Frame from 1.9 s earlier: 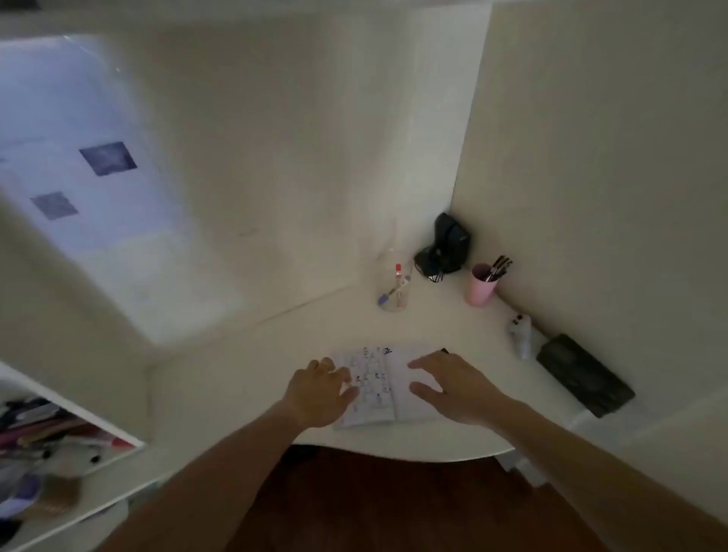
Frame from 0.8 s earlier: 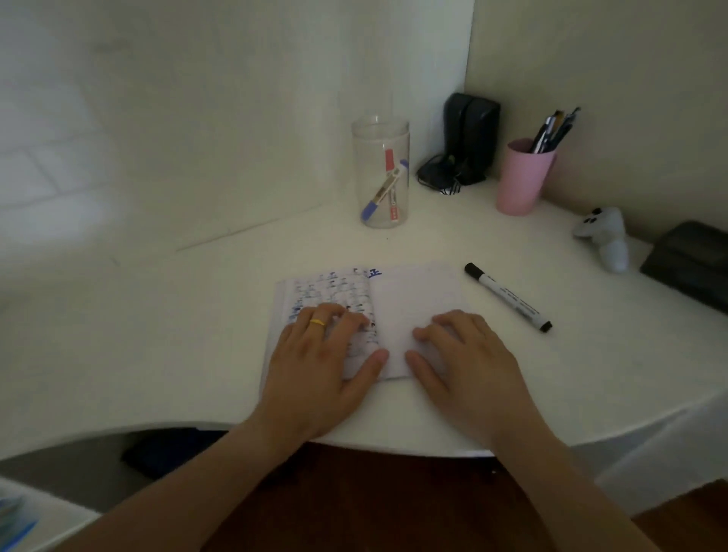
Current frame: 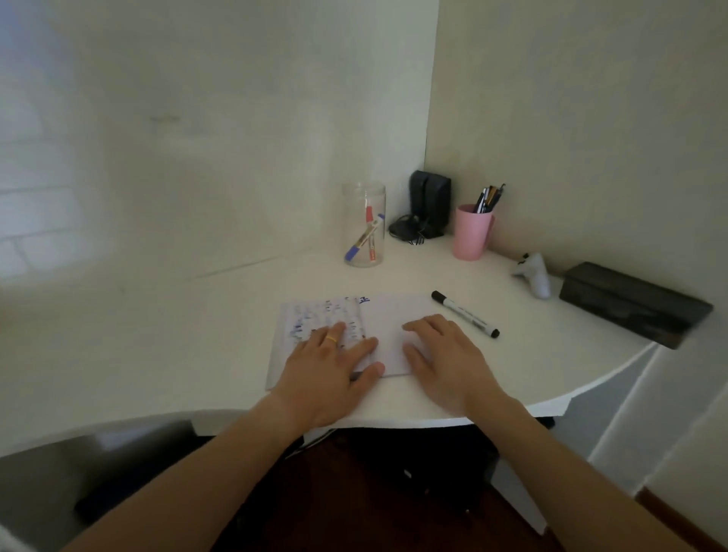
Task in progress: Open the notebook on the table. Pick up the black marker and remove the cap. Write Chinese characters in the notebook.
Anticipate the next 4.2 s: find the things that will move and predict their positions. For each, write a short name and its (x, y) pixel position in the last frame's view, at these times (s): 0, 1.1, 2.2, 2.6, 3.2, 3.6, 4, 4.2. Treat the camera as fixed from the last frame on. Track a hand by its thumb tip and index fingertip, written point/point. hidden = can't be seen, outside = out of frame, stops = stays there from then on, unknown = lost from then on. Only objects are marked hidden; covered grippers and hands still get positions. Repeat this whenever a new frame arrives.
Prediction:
white marker with black end: (468, 315) (384, 280) (415, 251) (397, 269) (403, 274) stops
black marker cap: (438, 297) (351, 279) (334, 263) (346, 276) stops
left hand: (378, 364)/(371, 335) (356, 285)/(354, 256) (354, 269)/(337, 277) (371, 308)/(351, 285) (371, 309)/(355, 286) stops
right hand: (409, 345)/(406, 331) (380, 280)/(363, 273) (397, 255)/(391, 256) (375, 279)/(374, 280) (380, 285)/(379, 286) stops

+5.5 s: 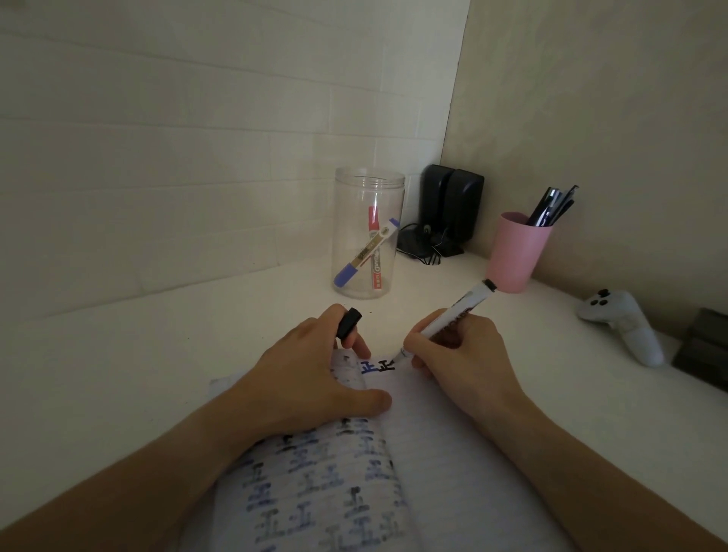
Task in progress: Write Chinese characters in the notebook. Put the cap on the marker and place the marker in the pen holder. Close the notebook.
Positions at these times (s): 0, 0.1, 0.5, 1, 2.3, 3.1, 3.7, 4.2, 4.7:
white marker with black end: (444, 321) (458, 313) (443, 317) (426, 325) (417, 343) (395, 158) (360, 244) stops
black marker cap: (348, 323) (348, 324) (334, 311) (339, 319) (352, 331) (372, 188) (335, 256) hidden hidden
left hand: (395, 397)/(364, 345) (396, 399)/(363, 347) (341, 315)/(346, 326) (344, 323)/(350, 315) (349, 312)/(332, 354) (298, 287)/(289, 253) (318, 303)/(309, 280) outside/(343, 469) outside/(337, 515)
right hand: (409, 336)/(409, 338) (416, 323)/(415, 317) (432, 306)/(423, 298) (415, 318)/(408, 312) (408, 340)/(398, 337) (408, 130)/(409, 106) (379, 188)/(383, 179) (501, 497)/(488, 459) outside/(482, 477)

